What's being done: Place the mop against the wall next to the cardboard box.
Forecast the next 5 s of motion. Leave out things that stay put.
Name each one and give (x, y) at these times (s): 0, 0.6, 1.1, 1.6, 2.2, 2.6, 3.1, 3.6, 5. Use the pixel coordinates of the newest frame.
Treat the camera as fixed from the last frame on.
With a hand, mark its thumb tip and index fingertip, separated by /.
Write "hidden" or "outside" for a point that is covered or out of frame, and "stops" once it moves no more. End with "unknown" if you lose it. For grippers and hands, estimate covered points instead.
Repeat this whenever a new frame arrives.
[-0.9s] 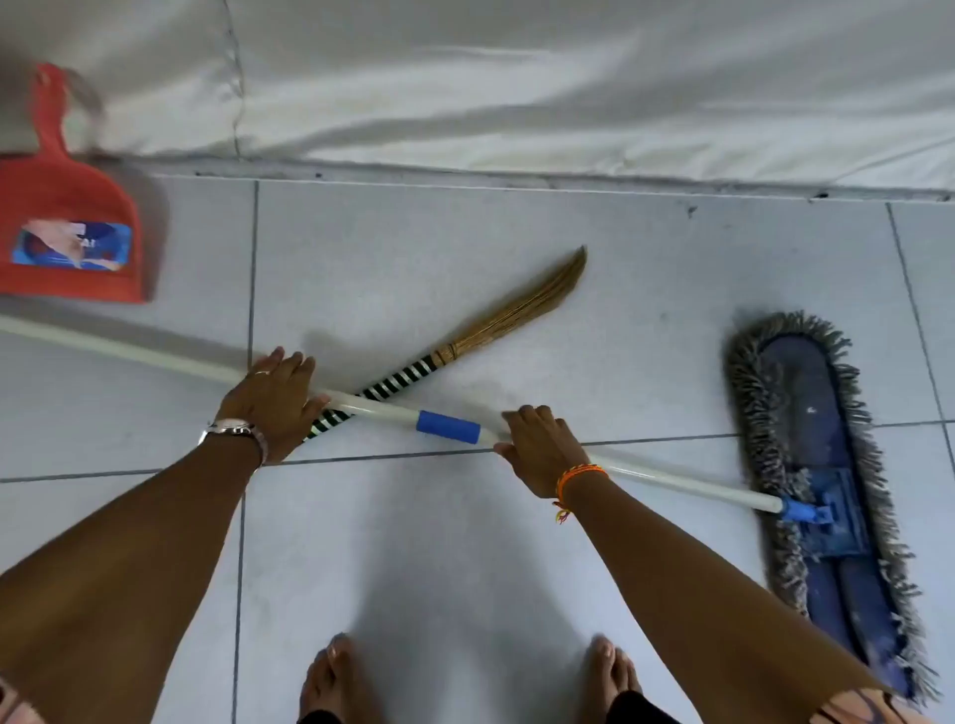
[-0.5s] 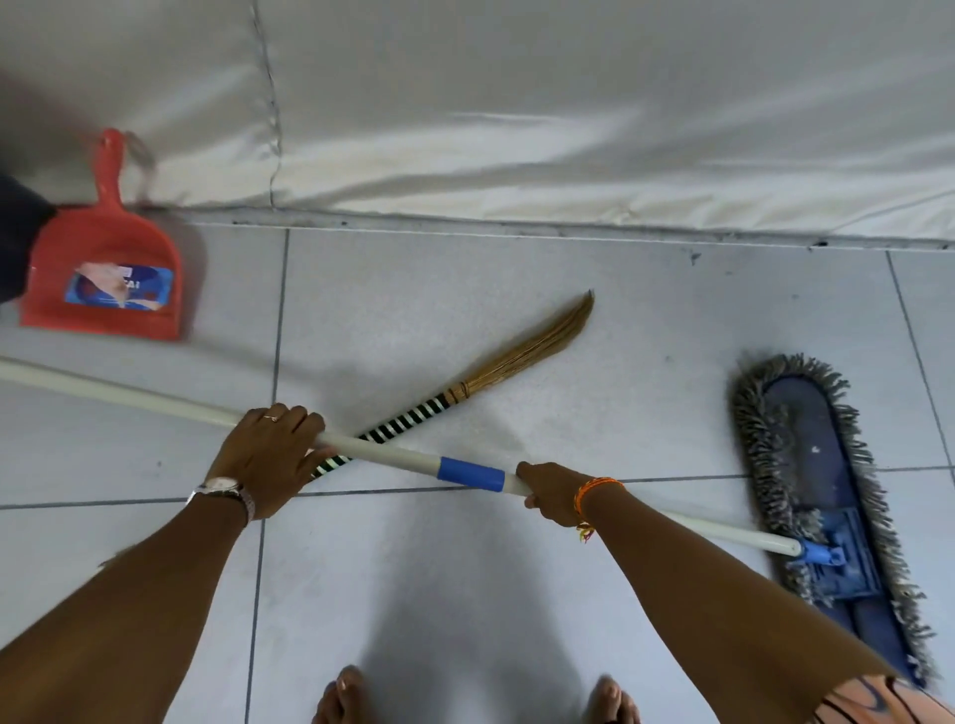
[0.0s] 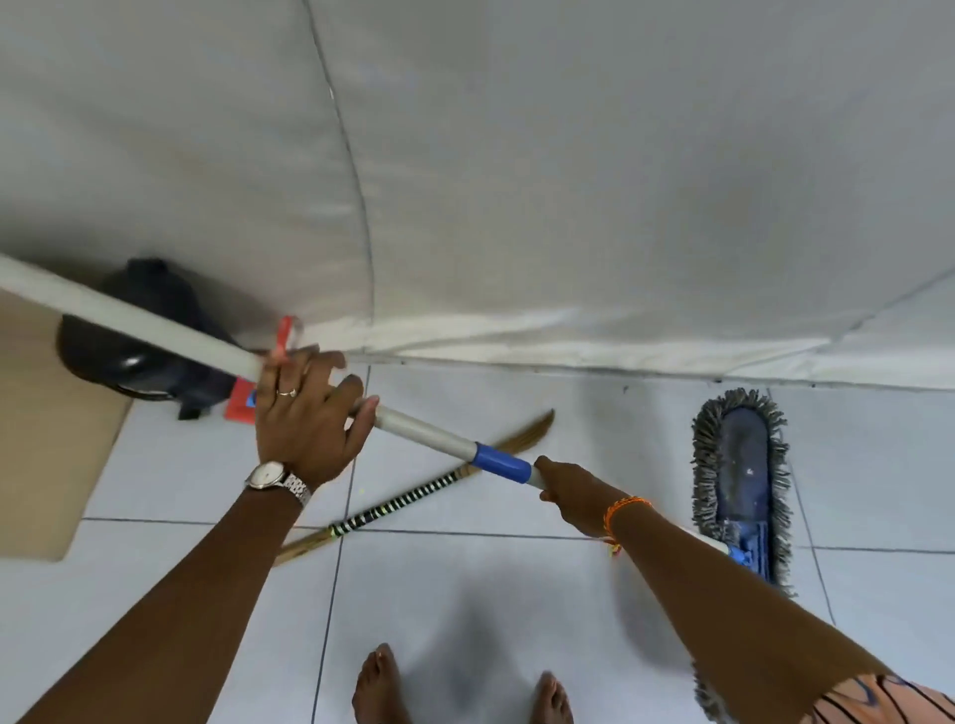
blue flat mop with white handle: (503, 463) (551, 249) (231, 256) outside outside outside outside outside (3, 364)
right hand: (567, 490)/(545, 480) (657, 331)/(648, 300) outside outside outside outside outside outside outside

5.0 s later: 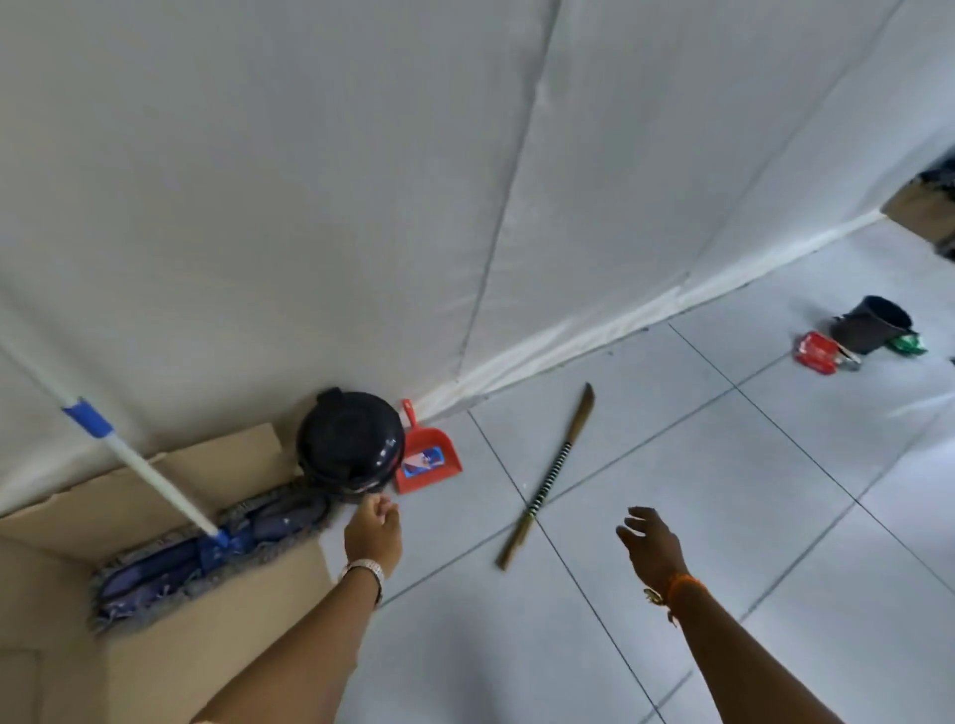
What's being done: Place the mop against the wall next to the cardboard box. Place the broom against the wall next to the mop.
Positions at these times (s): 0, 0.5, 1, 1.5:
left hand: (398, 519)/(399, 514) (538, 537)/(534, 542) (571, 465)/(564, 468) (557, 509)/(540, 501)
right hand: (625, 542)/(632, 527) (716, 526)/(714, 514) (679, 438)/(667, 431) (614, 449)/(598, 435)

